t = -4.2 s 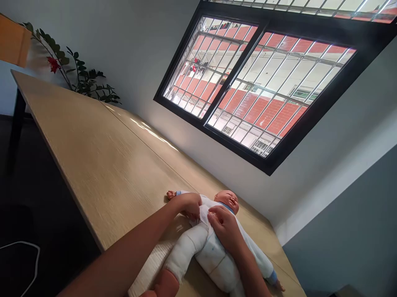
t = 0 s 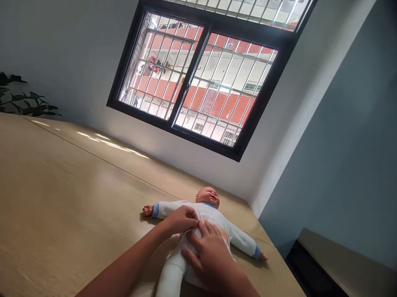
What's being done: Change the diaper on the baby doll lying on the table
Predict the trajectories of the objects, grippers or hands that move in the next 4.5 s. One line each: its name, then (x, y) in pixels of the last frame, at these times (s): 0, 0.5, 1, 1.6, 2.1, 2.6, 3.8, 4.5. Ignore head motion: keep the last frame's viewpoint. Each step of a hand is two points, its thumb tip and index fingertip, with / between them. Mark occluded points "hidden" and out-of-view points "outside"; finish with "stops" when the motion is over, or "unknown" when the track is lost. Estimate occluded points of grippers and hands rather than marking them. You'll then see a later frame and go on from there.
white disposable diaper: (205, 254) (207, 260) (208, 257) (209, 256) (209, 256) (211, 257) (208, 262) (207, 262)
left hand: (195, 226)/(194, 224) (201, 228)/(197, 227) (203, 229)/(198, 222) (201, 229)/(202, 230) (202, 223)/(207, 224) (205, 227)/(209, 229) (226, 249)/(228, 256) (224, 251)/(228, 262)
right hand: (185, 253)/(185, 236) (202, 220)/(205, 223) (210, 223)/(215, 228) (215, 231)/(217, 231) (220, 222)/(220, 223) unknown

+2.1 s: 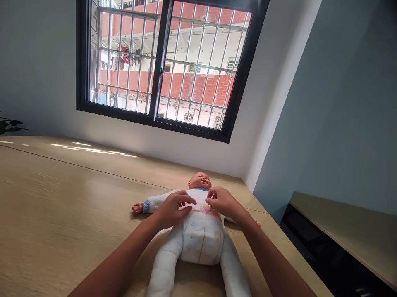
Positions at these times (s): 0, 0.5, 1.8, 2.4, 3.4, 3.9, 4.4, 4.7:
left hand: (191, 207)/(197, 206) (194, 210)/(200, 210) (218, 225)/(222, 231) (215, 227)/(220, 236) (182, 231)/(192, 218) (183, 219)/(191, 219) (181, 213)/(186, 214) (194, 211)/(193, 213)

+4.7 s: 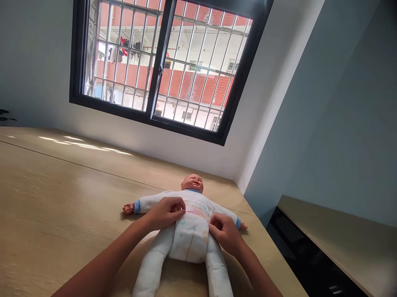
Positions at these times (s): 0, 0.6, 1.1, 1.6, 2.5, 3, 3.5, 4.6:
white disposable diaper: (191, 233) (191, 232) (196, 225) (193, 232) stops
left hand: (184, 213)/(183, 215) (189, 217)/(179, 216) (192, 214)/(179, 220) (189, 213)/(180, 219) (188, 209)/(181, 218) unknown
right hand: (208, 225)/(212, 229) (210, 219)/(216, 229) (214, 221)/(218, 231) (215, 222)/(216, 231) (203, 215)/(208, 223) (204, 216)/(208, 225) (206, 217)/(210, 225) (216, 215)/(216, 214)

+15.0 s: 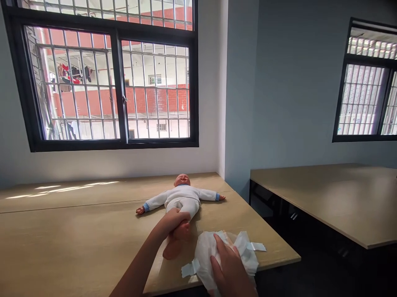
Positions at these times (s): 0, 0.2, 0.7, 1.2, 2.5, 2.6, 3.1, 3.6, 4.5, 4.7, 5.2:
white disposable diaper: (222, 261) (222, 262) (222, 263) (225, 265) (238, 273) (238, 273) (237, 275) (233, 275) (231, 277) (230, 277) (223, 278)
right hand: (216, 256)/(213, 237) (217, 252)/(215, 235) (221, 251)/(216, 239) (225, 254)/(221, 243) (236, 253)/(228, 244) (237, 252)/(228, 247) (236, 249)/(235, 254) (250, 248)/(248, 248) (239, 256)/(233, 242) (238, 257)/(235, 244) (236, 252)/(237, 252)

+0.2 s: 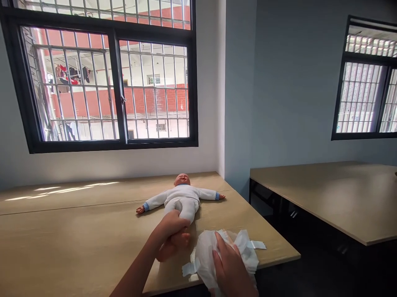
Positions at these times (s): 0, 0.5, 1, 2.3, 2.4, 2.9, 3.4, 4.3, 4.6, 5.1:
white disposable diaper: (222, 261) (223, 262) (226, 263) (238, 271) (239, 271) (237, 274) (233, 273) (231, 275) (230, 276) (223, 276)
left hand: (185, 224)/(182, 224) (187, 231)/(185, 228) (211, 243)/(208, 238) (214, 249)/(222, 230) (214, 252)/(224, 235) (220, 251)/(218, 237) (213, 245)/(210, 237) (208, 247)/(211, 240) (200, 253)/(206, 250) unknown
right hand: (217, 251)/(215, 234) (221, 250)/(217, 238) (225, 253)/(221, 242) (236, 252)/(228, 243) (237, 250)/(228, 246) (236, 247)/(235, 253) (250, 246)/(248, 246) (239, 255)/(233, 241) (238, 255)/(235, 243) (237, 251)/(237, 251)

